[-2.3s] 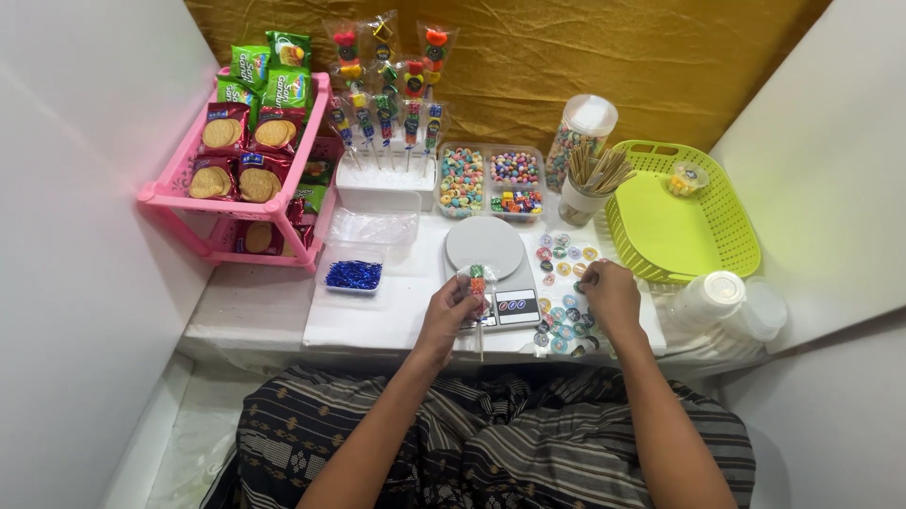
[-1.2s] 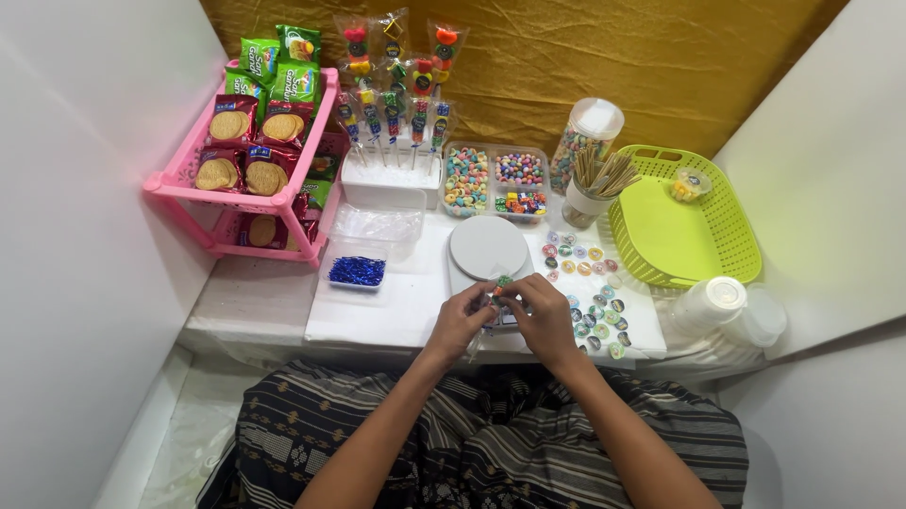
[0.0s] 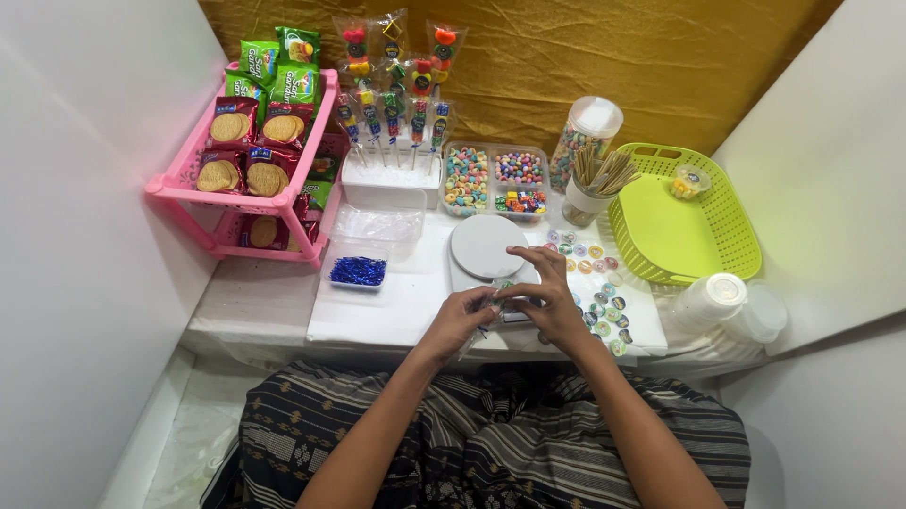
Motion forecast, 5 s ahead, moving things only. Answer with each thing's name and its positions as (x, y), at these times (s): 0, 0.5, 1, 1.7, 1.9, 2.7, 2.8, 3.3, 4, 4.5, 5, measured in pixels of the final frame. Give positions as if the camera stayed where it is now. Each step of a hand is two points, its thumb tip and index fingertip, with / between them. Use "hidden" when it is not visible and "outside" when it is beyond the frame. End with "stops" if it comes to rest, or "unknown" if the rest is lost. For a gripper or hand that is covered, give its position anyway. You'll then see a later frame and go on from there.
plastic-wrapped bead skewer: (494, 300) (495, 300) (496, 306) (494, 306) (495, 297) (416, 193) (407, 173) (370, 126) stops
small round dark sticker: (498, 297) (499, 297) (499, 295) (498, 293) (498, 293) (415, 188) (406, 168) (369, 120) (361, 118) (362, 122) (367, 122)
left hand: (499, 315)/(506, 300) (501, 315)/(506, 299) (500, 320)/(507, 304) (500, 319)/(505, 303) (500, 313)/(499, 291) (424, 220)/(413, 201) (413, 198)/(408, 184) (372, 153)/(362, 139) (361, 152)/(356, 139) (361, 155)/(359, 147) (376, 175)/(354, 150)
right hand: (499, 301)/(492, 295) (503, 303)/(494, 298) (506, 305)/(498, 299) (501, 306)/(495, 297) (529, 281)/(522, 270) (476, 327)/(468, 324) (476, 327)/(469, 325) (476, 328)/(470, 323) (479, 335)/(469, 322) stops

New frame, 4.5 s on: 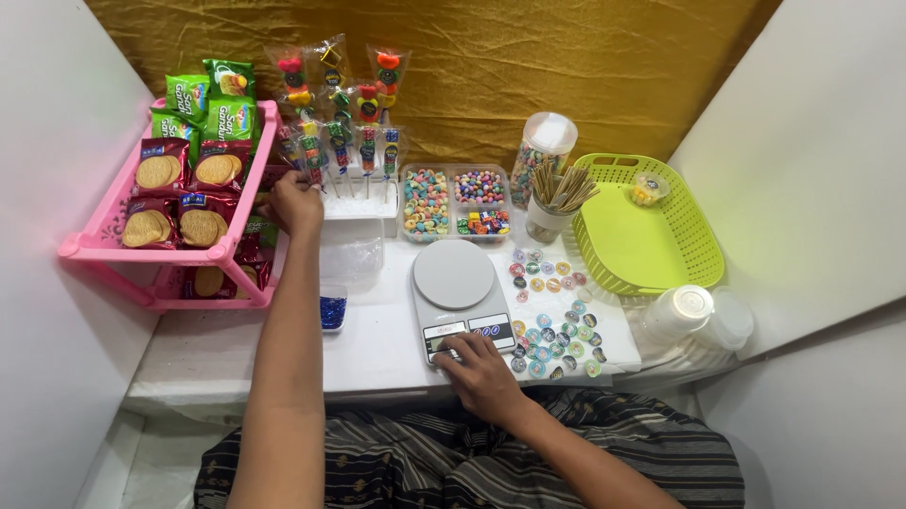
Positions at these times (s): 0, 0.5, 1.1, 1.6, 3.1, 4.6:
left hand: (315, 187)/(312, 179) (331, 208)/(304, 184) (437, 378)/(434, 331) (437, 366)/(429, 328) (429, 362)/(408, 333) (417, 352)/(399, 329)
right hand: (449, 371)/(437, 358) (449, 370)/(439, 358) (451, 374)/(434, 364) (479, 346)/(484, 323) (504, 314)/(511, 303) (642, 178)/(646, 174)

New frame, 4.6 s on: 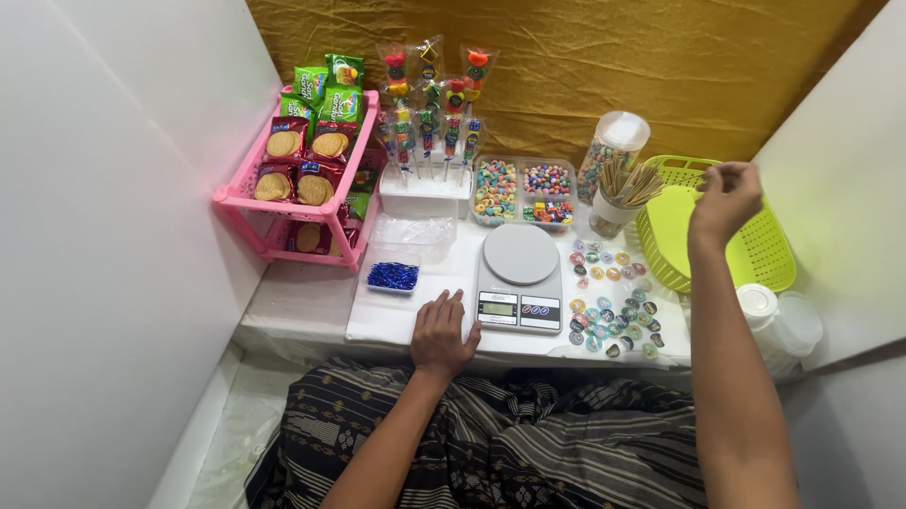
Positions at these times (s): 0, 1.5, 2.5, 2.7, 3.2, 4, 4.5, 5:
thin wooden skewer: (689, 170) (572, 283) (570, 278) (558, 281) (553, 291) (552, 292) (554, 296) (556, 304)
green bead: hidden hidden (523, 241) (514, 267) (511, 276) (514, 284) (528, 291) (546, 303)
left hand: (475, 321)/(460, 298) (530, 236)/(540, 216) (521, 246)/(526, 235) (511, 269)/(513, 259) (504, 280)/(512, 268) (512, 285)/(516, 277) (523, 294)/(529, 284) (537, 303)/(547, 295)
right hand: (714, 173)/(719, 169) (597, 295)/(592, 294) (597, 293)/(596, 294) (592, 294)/(589, 295) (585, 298)/(582, 298) (580, 296)/(576, 297) (577, 297)/(571, 300) (565, 312)/(562, 301)

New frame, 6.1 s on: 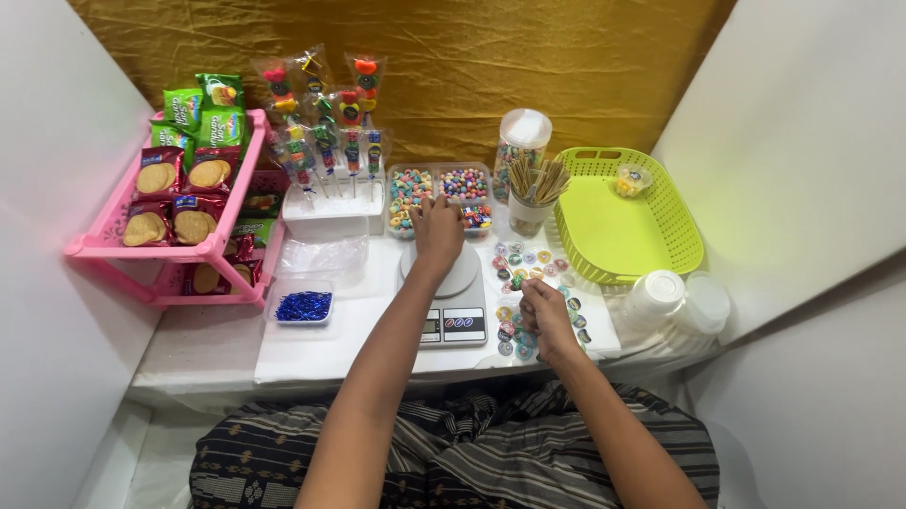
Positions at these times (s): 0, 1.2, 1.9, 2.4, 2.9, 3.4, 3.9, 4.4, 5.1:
thin wooden skewer: (520, 284) (485, 306) (489, 305) (509, 295) stops
green bead: (518, 283) (485, 306) (489, 303) (509, 295) (508, 296) (509, 295) (507, 294) (508, 293) (504, 300)
orange bead: hidden (463, 269) (486, 291) (506, 284) stops
left hand: (461, 224)/(458, 221) (459, 270)/(463, 276) (479, 294)/(477, 298) (484, 277)/(481, 273) (454, 217)/(450, 209) (449, 208)/(442, 203) (448, 206)/(439, 205) (460, 211)/(433, 209) (428, 282)/(449, 251)
right hand: (525, 284)/(520, 290) (490, 307)/(485, 311) (493, 306)/(485, 308) (507, 292)/(497, 296) (513, 289)/(497, 296) (515, 287)/(498, 295) (515, 286)/(499, 295) (515, 287)/(498, 296) (509, 294)/(495, 302)

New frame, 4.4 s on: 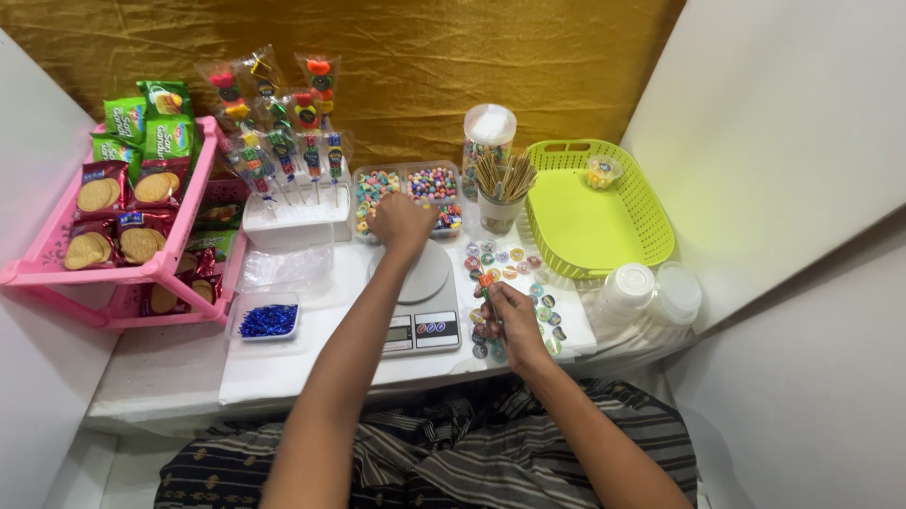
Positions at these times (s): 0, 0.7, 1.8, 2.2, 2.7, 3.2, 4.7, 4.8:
thin wooden skewer: (487, 293) (483, 298) (459, 325) (460, 321) (465, 316) (464, 318) (477, 310) (475, 310)
green bead: (486, 291) (482, 298) (457, 325) (459, 321) (463, 317) (462, 320) (478, 313) (477, 312)
orange bead: (486, 281) (481, 286) (451, 316) (452, 311) (457, 307) (457, 310) (473, 302) (472, 302)
yellow cube bead: hidden (421, 282) (431, 295) (435, 290) (447, 297) (450, 303) (469, 292) (467, 292)
left hand: (434, 210)/(408, 209) (405, 284)/(425, 251) (433, 294)/(437, 293) (439, 299)/(434, 285) (441, 314)/(447, 283) (443, 325)/(452, 287) (441, 216)/(447, 210) (449, 216)/(457, 214)
right hand: (492, 285)/(476, 295) (487, 293)/(473, 301) (458, 318)/(451, 332) (460, 316)/(451, 328) (464, 314)/(453, 320) (464, 311)/(456, 328) (478, 295)/(465, 312) (477, 295)/(463, 312)

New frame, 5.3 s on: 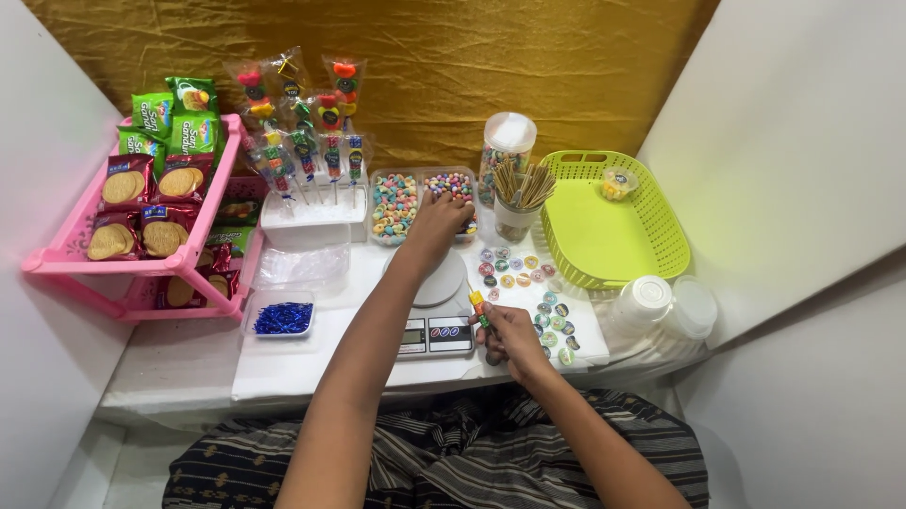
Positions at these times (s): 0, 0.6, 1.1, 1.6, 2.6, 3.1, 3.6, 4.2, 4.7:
thin wooden skewer: (483, 317) (476, 320) (461, 335) (461, 341) (461, 346) (457, 339) (452, 325) (449, 321) (448, 317)
green bead: (484, 320) (478, 323) (466, 341) (466, 345) (469, 351) (466, 338) (463, 326) (459, 321) (458, 316)
orange bead: (480, 308) (473, 311) (458, 331) (456, 337) (458, 343) (458, 337) (452, 324) (449, 321) (447, 316)
yellow cube bead: (476, 298) (468, 302) (450, 323) (447, 329) (448, 338) (446, 334) (442, 324) (437, 321) (436, 316)
pinkish-red bead: hidden (444, 286) (419, 310) (425, 315) (434, 333) (432, 332) (429, 324) (425, 321) (424, 317)
left hand: (464, 227)/(465, 223) (437, 281)/(448, 276) (421, 318)/(425, 299) (422, 323)/(428, 307) (439, 343)/(441, 318) (440, 342)/(441, 317) (437, 333)/(434, 311) stops
right hand: (486, 303)/(469, 319) (478, 307)/(467, 322) (459, 323)/(450, 341) (456, 329)/(451, 349) (453, 333)/(456, 355) (456, 338)/(453, 333) (470, 336)/(469, 323) (460, 328)/(461, 319) (459, 324)/(459, 310)

